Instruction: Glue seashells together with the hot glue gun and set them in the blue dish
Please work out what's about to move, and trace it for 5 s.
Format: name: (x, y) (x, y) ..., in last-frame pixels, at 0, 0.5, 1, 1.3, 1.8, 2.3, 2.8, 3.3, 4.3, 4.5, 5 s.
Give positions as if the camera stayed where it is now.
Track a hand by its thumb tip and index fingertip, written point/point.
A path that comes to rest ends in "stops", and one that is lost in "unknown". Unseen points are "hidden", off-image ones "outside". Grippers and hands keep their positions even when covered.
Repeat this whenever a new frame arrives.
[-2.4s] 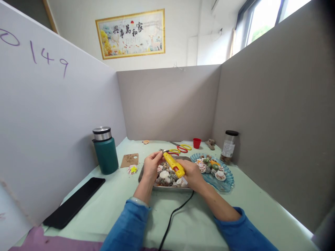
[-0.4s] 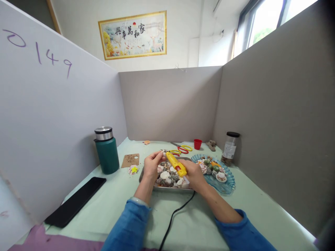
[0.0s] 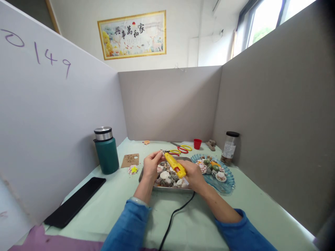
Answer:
yellow hot glue gun: (175, 165) (176, 164) (177, 163) (175, 170) (175, 177) stops
white glued seashell piece: (163, 153) (164, 154) (164, 153) (164, 153) (176, 160) (175, 161) (175, 161) stops
left hand: (163, 152)/(163, 152) (163, 152)/(163, 152) (163, 152)/(163, 151) (162, 152)/(162, 151) (174, 160)/(175, 160) (173, 159)/(173, 158) (173, 159)/(174, 159) stops
right hand: (178, 168)/(174, 164) (180, 168)/(175, 162) (181, 168)/(176, 162) (177, 176)/(175, 169) (180, 160)/(178, 158) (177, 162)/(176, 162) (178, 162)/(178, 163) (180, 163)/(177, 161) (181, 162)/(179, 161) stops

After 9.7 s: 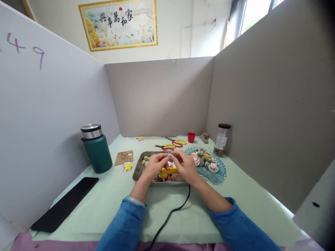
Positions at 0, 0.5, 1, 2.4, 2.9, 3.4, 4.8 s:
white glued seashell piece: (171, 158) (172, 156) (172, 157) (170, 157) (170, 156) (171, 156) (209, 151)
left hand: (171, 157)/(174, 157) (172, 157)/(173, 157) (173, 160)/(173, 160) (171, 159)/(168, 158) (170, 157)/(168, 156) (171, 158)/(167, 154) (164, 153)/(163, 152)
right hand: (173, 157)/(171, 156) (174, 155)/(173, 157) (174, 155)/(173, 158) (172, 157)/(171, 158) (172, 156)/(171, 154) (175, 156)/(172, 154) (210, 149)/(208, 150)

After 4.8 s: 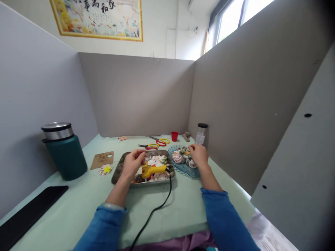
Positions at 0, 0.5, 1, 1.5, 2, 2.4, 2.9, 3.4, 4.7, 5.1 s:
yellow hot glue gun: (152, 170) (152, 170) (152, 170) (152, 170) (152, 170) (152, 170) (152, 170) (152, 170) (157, 145) (165, 147)
white glued seashell piece: (189, 149) (173, 150) (186, 153) (185, 153) (188, 145) (187, 148) (185, 154) (184, 155) hidden hidden
left hand: (146, 153)/(145, 152) (141, 149)/(139, 152) (141, 149)/(139, 152) (141, 149)/(139, 152) (141, 150)/(140, 153) (141, 149)/(140, 153) (141, 150)/(141, 153) (142, 150)/(140, 153) (129, 151)/(129, 152) (129, 160)/(133, 160)
right hand: (190, 147)/(189, 148) (175, 149)/(173, 151) (186, 156)/(186, 154) (186, 153)/(186, 153) (188, 142)/(189, 144) (187, 148)/(187, 148) (185, 154)/(185, 153) (185, 155)/(184, 154) (163, 154)/(159, 150) (160, 157)/(158, 152)

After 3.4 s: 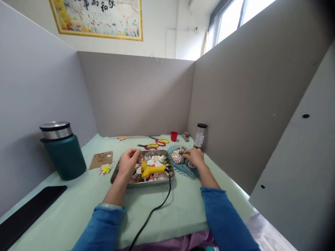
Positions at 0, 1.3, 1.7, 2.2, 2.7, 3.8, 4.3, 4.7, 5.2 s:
yellow hot glue gun: (151, 169) (157, 145) (165, 147) (166, 147) (162, 150) (162, 150) (162, 150) (163, 150) (161, 152)
small brownish seashell: hidden hidden hidden (136, 148) (138, 151) (134, 155) hidden hidden hidden
left hand: (141, 150)/(140, 153) (129, 151)/(128, 152) (128, 160)/(132, 160) (139, 147)/(136, 148) (139, 150)/(139, 147) (139, 158)/(138, 154) (135, 163)/(139, 163) (137, 167)/(139, 166) (141, 156)/(140, 154)
right hand: (184, 155)/(184, 154) (162, 154)/(159, 150) (160, 157)/(158, 152) (160, 155)/(158, 152) (157, 157)/(156, 156) (158, 156)/(155, 157) (158, 156)/(156, 158) (158, 156)/(155, 158) (159, 160)/(154, 162)

